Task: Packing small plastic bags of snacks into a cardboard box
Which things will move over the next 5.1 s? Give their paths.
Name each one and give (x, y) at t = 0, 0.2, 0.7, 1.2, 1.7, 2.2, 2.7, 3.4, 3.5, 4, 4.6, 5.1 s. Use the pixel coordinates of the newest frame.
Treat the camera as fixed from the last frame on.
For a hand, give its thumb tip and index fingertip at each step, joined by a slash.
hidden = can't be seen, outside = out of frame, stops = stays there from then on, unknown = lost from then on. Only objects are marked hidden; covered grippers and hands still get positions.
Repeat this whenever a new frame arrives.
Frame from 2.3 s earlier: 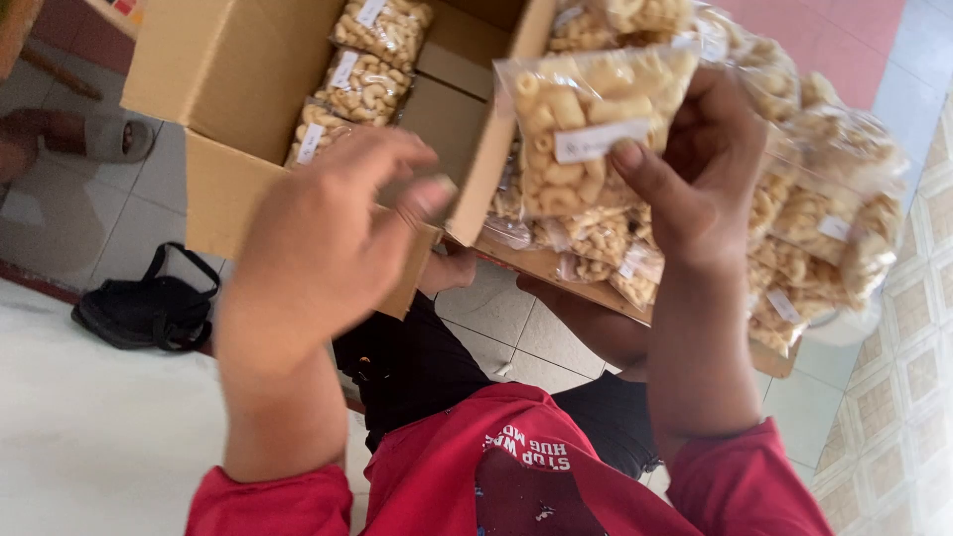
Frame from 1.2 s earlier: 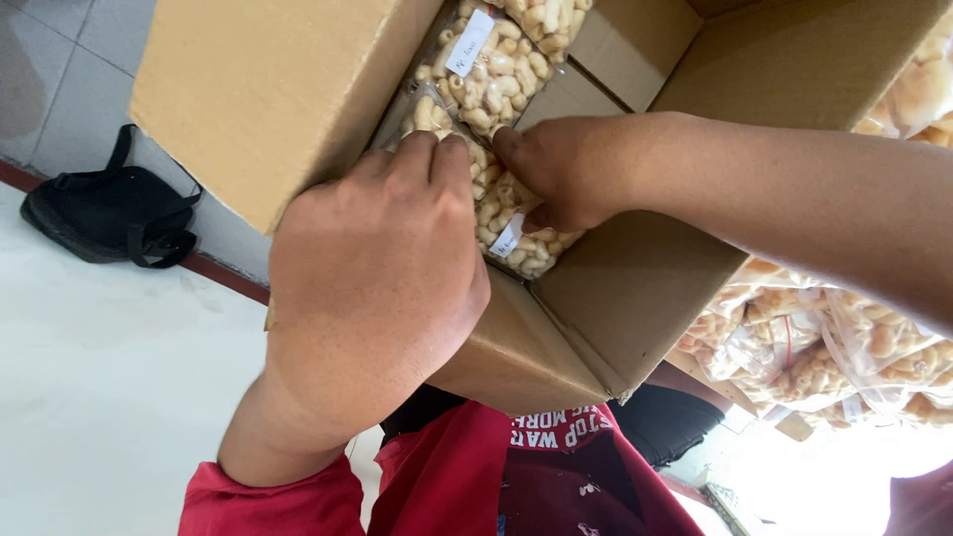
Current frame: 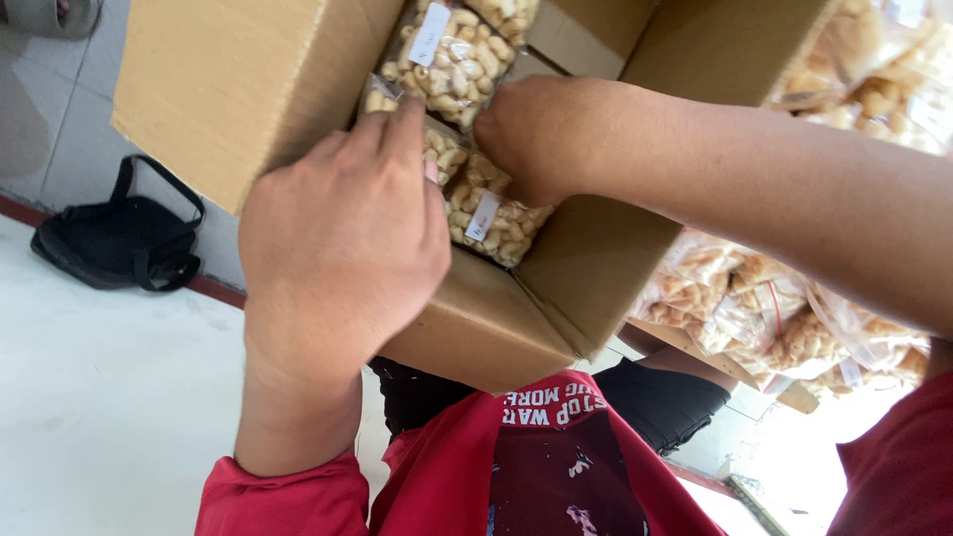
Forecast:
small labeled bag of macaroni snacks: hidden hidden (754, 178) (754, 178) (754, 178) (754, 178) (761, 180) (757, 404) (757, 409) (779, 430) (778, 404) (777, 403)
left hand: (422, 165)/(414, 104) (458, 195)/(458, 105) (865, 523)/(935, 463) (759, 425)/(773, 392) (690, 381)/(690, 348) (739, 371)/(730, 321) (742, 348)/(761, 282) outside/(865, 457) outside/(846, 442) outside/(872, 516) (869, 523)/(878, 512) (869, 516)/(876, 504)
right hand: (507, 200)/(522, 156) (486, 224)/(511, 148) (902, 520)/(911, 451) (842, 427)/(847, 403) (715, 378)/(724, 361) (746, 361)/(807, 327) (767, 326)/(820, 286) (858, 504)/(889, 498) (867, 506)/(904, 502) outside/(875, 520) (890, 500)/(888, 482) (870, 506)/(877, 486)

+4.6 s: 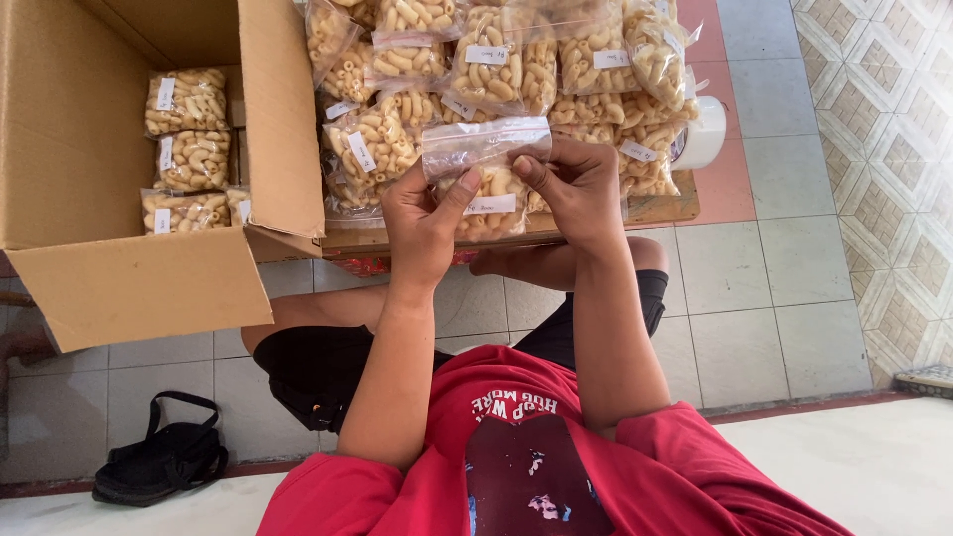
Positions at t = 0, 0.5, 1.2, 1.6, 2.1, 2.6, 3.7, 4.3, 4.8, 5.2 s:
small labeled bag of macaroni snacks: (484, 182) (485, 182) (493, 187) (492, 191) (496, 177) (496, 192) (493, 180) (489, 170) (502, 174) (499, 165)
left hand: (479, 176)/(477, 165) (483, 174)/(478, 163) (491, 177)/(480, 164) (510, 189)/(501, 168) (520, 211)/(488, 160) (513, 214)/(455, 134) (495, 181)/(466, 155) (499, 178)/(474, 144) (515, 183)/(484, 147) (514, 183)/(482, 138)
right hand: (514, 159)/(513, 152) (512, 176)/(517, 163) (498, 182)/(502, 165) (507, 178)/(512, 165) (529, 147)/(536, 142) (492, 193)/(487, 164) (513, 186)/(532, 118) (508, 174)/(525, 110) (540, 145)/(546, 122) (541, 138)/(548, 107)

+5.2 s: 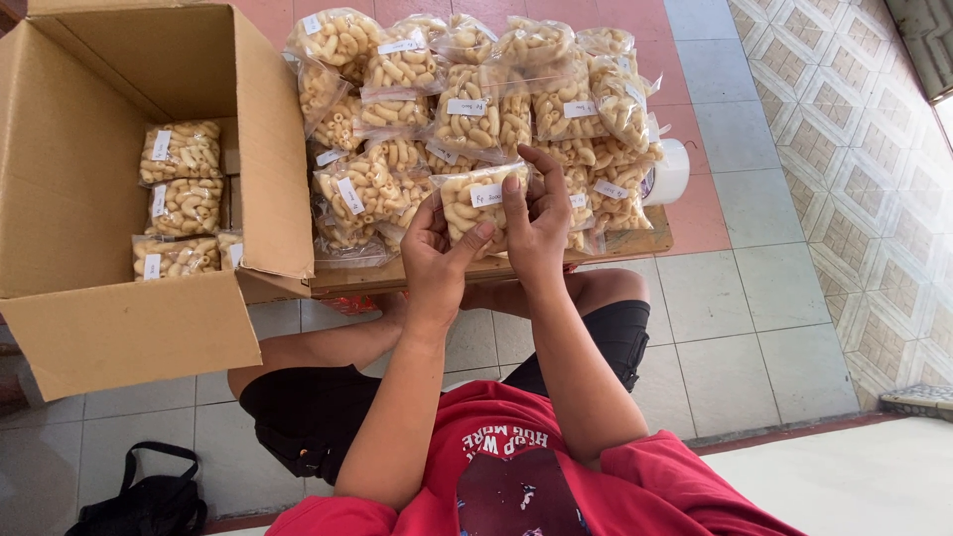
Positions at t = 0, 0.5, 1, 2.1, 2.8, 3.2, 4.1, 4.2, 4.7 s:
small labeled bag of macaroni snacks: (481, 205) (481, 206) (470, 203) (456, 203) stops
left hand: (494, 223)/(463, 182) (489, 222)/(459, 183) (481, 219)/(447, 180) (451, 213)/(426, 178) (461, 217)/(425, 176) (465, 217)/(426, 177) (478, 231)/(435, 179) stops
right hand: (517, 182)/(522, 153) (513, 182)/(510, 166) (504, 181)/(505, 166) (476, 215)/(489, 164) (476, 220)/(491, 168) (479, 218)/(491, 164) (483, 211)/(494, 171) (486, 210)/(495, 171) (479, 218)/(491, 172)

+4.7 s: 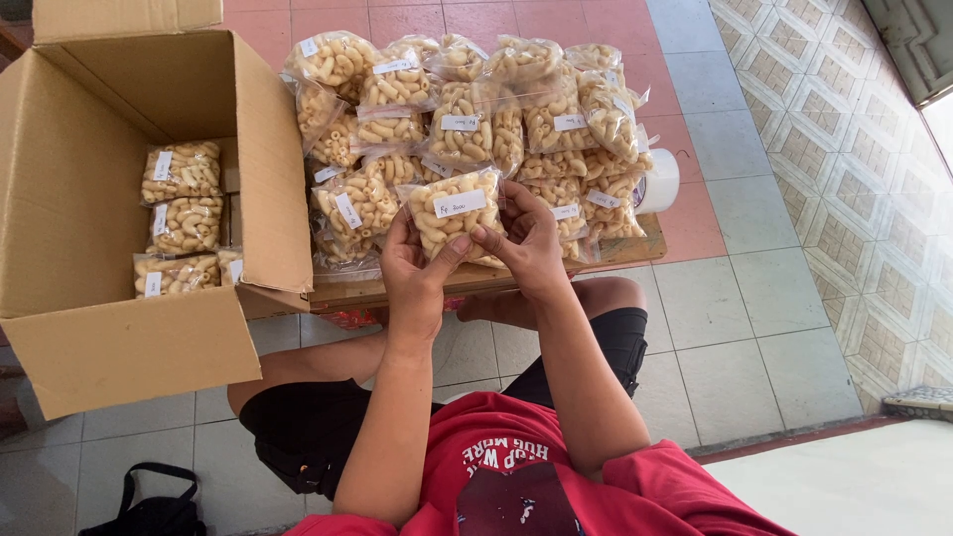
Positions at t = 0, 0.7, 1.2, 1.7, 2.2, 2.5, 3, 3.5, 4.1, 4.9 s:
small labeled bag of macaroni snacks: (454, 214) (465, 220) (475, 230) (473, 230) (467, 233) (458, 231) (460, 230) (479, 221) (467, 218) (479, 212)
left hand: (468, 238)/(426, 193) (463, 230)/(439, 201) (481, 240)/(446, 196) (476, 246)/(449, 213) (463, 224)/(454, 194) (450, 216)/(440, 192) (461, 212)/(448, 198) (490, 232)/(457, 190) (480, 232)/(440, 185) (486, 235)/(459, 193)
right hand: (474, 229)/(485, 184) (472, 228)/(487, 172) (491, 226)/(490, 167) (480, 226)/(486, 184) (475, 227)/(483, 189) (466, 226)/(473, 192) (489, 200)/(487, 190) (514, 189)/(511, 185) (491, 202)/(499, 181) (503, 196)/(517, 176)

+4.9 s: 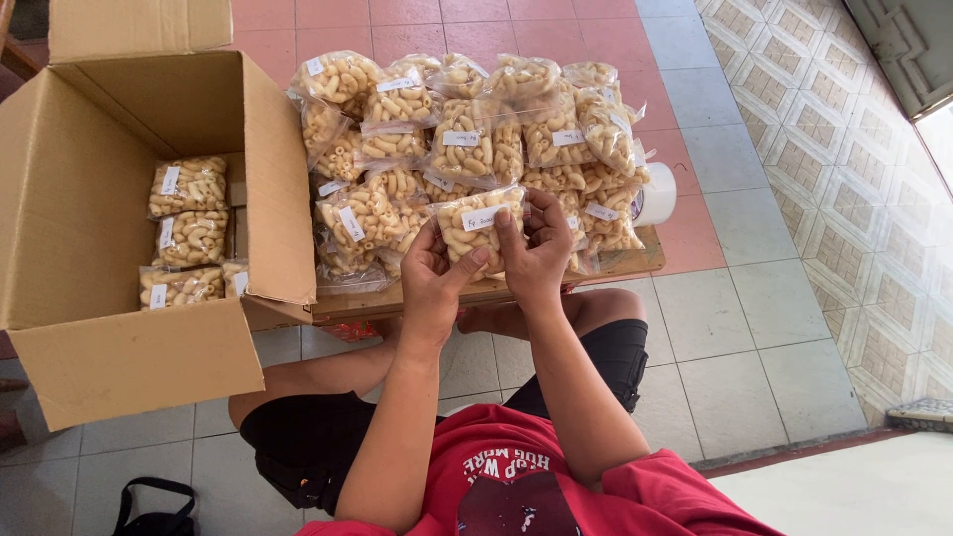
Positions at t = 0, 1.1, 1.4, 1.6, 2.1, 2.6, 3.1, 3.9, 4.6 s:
left hand: (488, 250)/(462, 209) (488, 247)/(460, 210) (491, 248)/(454, 209) (492, 248)/(453, 208) (492, 251)/(454, 210) (494, 250)/(455, 211) (482, 247)/(444, 208) (468, 243)/(433, 208) (474, 248)/(435, 209)
right hand: (504, 212)/(518, 193) (507, 209)/(521, 196) (507, 210)/(521, 197) (509, 211)/(523, 199) (511, 212)/(524, 199) (511, 212)/(522, 201) (505, 216)/(511, 190) (487, 246)/(490, 215) (486, 238)/(499, 206)

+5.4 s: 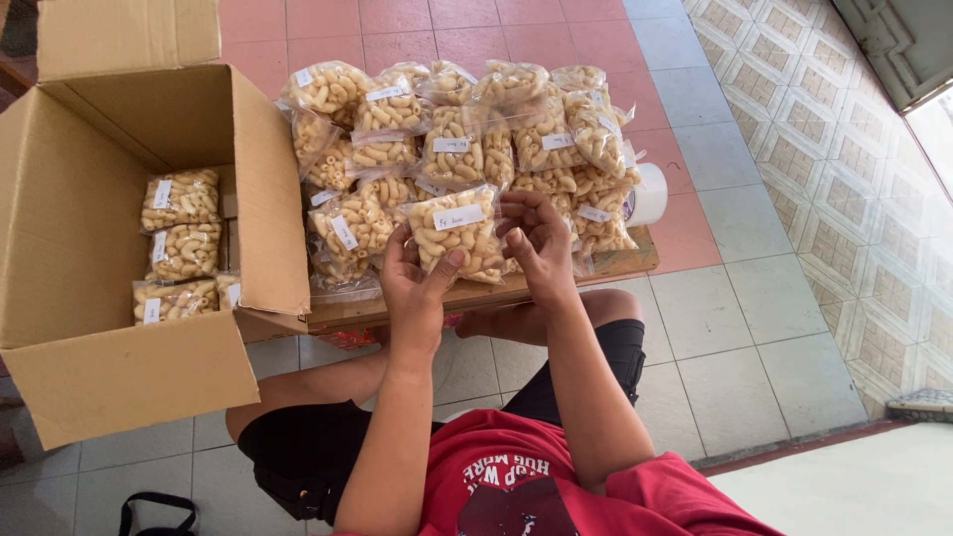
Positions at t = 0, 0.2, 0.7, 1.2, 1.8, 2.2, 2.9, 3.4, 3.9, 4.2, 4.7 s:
small labeled bag of macaroni snacks: (456, 232) (477, 247) (477, 245) (460, 239) (463, 237) (452, 233) (390, 229) (165, 197) (95, 171) (201, 228) (262, 243)
left hand: (462, 252)/(421, 217) (484, 267)/(449, 224) (478, 262)/(452, 227) (465, 256)/(433, 223) (461, 255)/(437, 224) (450, 250)/(426, 221) (386, 269)/(349, 229) (143, 259)/(131, 247) (131, 259)/(134, 262) (111, 299)/(124, 295) (126, 293)/(136, 285)
right hand: (512, 230)/(509, 194) (505, 237)/(515, 185) (488, 239)/(498, 197) (477, 256)/(489, 201) (478, 250)/(495, 203) (473, 248)/(487, 199) (418, 236)/(426, 187) (198, 201)/(193, 145) (125, 178)/(61, 117) (194, 222)/(155, 191) (256, 243)/(255, 217)

